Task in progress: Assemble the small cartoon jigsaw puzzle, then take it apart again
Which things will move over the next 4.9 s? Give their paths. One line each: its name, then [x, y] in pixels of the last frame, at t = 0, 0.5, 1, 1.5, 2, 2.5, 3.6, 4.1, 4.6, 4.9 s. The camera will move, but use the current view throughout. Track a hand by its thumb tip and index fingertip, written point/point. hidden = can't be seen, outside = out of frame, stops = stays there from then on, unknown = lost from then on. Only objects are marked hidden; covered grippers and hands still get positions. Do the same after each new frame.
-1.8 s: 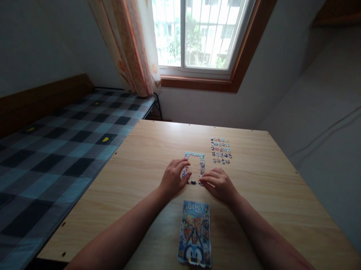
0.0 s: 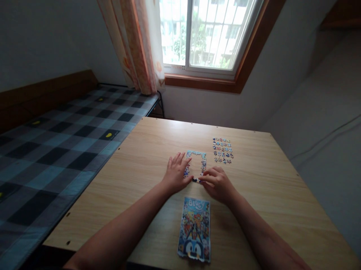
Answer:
left hand: [191, 177]/[191, 159] [197, 179]/[200, 176] [197, 181]/[199, 182] [197, 181]/[199, 182] [190, 168]/[193, 162] [188, 170]/[188, 159] [186, 164]/[184, 154] [185, 162]/[183, 154] [163, 151]/[159, 143] [153, 150]/[148, 143]
right hand: [203, 181]/[199, 181] [205, 182]/[203, 184] [206, 182]/[203, 185] [205, 182]/[203, 185] [208, 176]/[205, 176] [204, 175]/[203, 163] [203, 174]/[205, 161] [203, 174]/[205, 160] [234, 178]/[235, 165] [254, 177]/[256, 167]

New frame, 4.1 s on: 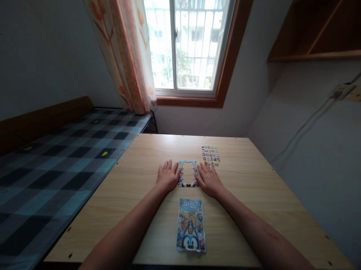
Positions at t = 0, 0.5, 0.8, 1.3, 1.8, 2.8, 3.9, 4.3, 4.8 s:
left hand: [180, 170]/[177, 163] [159, 162]/[155, 156] [150, 162]/[145, 157] [147, 160]/[140, 155] [140, 153]/[132, 151] [169, 148]/[163, 145] stops
right hand: [196, 178]/[197, 166] [223, 179]/[224, 168] [240, 176]/[242, 168] [245, 170]/[247, 164] [241, 161]/[245, 157] [224, 148]/[224, 145] stops

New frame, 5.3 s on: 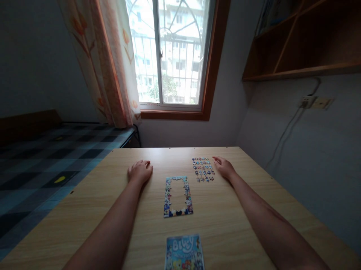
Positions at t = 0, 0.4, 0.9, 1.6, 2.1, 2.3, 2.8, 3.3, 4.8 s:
small light-blue jigsaw piece: [204, 159] [204, 159] [204, 159] [204, 159] [203, 158] [204, 157] [209, 151] [181, 176] [183, 181]
left hand: [151, 165]/[149, 163] [152, 166]/[151, 164] [152, 166]/[151, 164] [152, 166]/[152, 164] [151, 166]/[152, 164] [151, 166]/[151, 164] [153, 166]/[152, 163] [170, 174]/[169, 162] [171, 176]/[170, 164]
right hand: [215, 161]/[212, 157] [214, 160]/[212, 156] [203, 157]/[203, 156] [204, 160]/[203, 157] [203, 160]/[204, 157] [203, 157]/[205, 156] [209, 151]/[210, 151] [182, 177]/[183, 175] [184, 176]/[185, 175]

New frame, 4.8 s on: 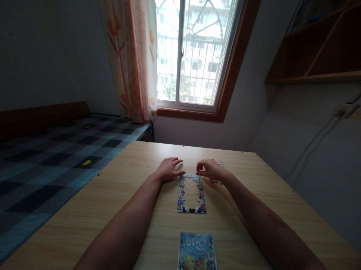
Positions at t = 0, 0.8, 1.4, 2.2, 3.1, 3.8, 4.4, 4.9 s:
small blue-and-white jigsaw piece: [223, 169] [223, 169] [223, 169] [225, 169] [207, 164] [189, 176] [190, 180] [191, 179]
left hand: [184, 173]/[183, 161] [182, 165]/[181, 159] [175, 156]/[177, 158] [177, 159]/[177, 161] [181, 163]/[179, 161] [183, 168]/[182, 163] stops
right hand: [197, 174]/[198, 174] [217, 152]/[217, 153] [227, 168]/[226, 165] [227, 173]/[225, 170] [209, 166]/[207, 165] [193, 177]/[188, 176] [193, 181]/[190, 179] [193, 180]/[192, 178]

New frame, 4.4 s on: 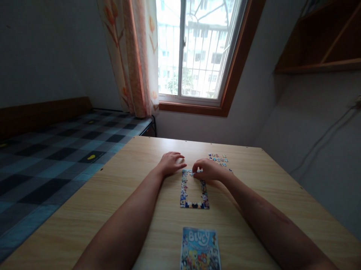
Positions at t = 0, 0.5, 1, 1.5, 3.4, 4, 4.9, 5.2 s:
small pale-blue jigsaw piece: hidden hidden hidden hidden [229, 161] [193, 162] [191, 166] [190, 165]
left hand: [186, 165]/[184, 159] [186, 166]/[184, 159] [189, 168]/[188, 158] [197, 172]/[193, 159] [175, 146]/[181, 150] [184, 160]/[184, 160] [189, 169]/[192, 166] [187, 168]/[189, 166]
right hand: [195, 176]/[193, 174] [196, 175]/[194, 174] [201, 172]/[200, 172] [200, 172]/[200, 171] [229, 164]/[230, 163] [195, 162]/[191, 163] [190, 163]/[193, 163] [192, 165]/[191, 166]

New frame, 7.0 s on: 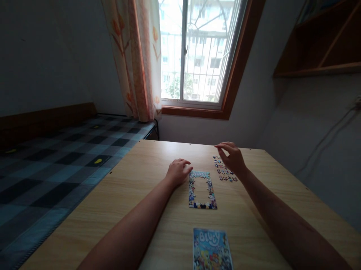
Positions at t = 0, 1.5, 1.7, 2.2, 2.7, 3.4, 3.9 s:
left hand: [191, 167]/[191, 165] [176, 163]/[185, 156] [175, 164]/[183, 158] [171, 164]/[177, 160] [173, 163]/[179, 162] [176, 165]/[180, 166] [176, 165]/[180, 167]
right hand: [219, 149]/[215, 148] [241, 166]/[237, 162] [242, 166]/[239, 161] [241, 165]/[242, 160] [241, 165]/[242, 160] [240, 166]/[240, 161] [239, 166]/[238, 161]

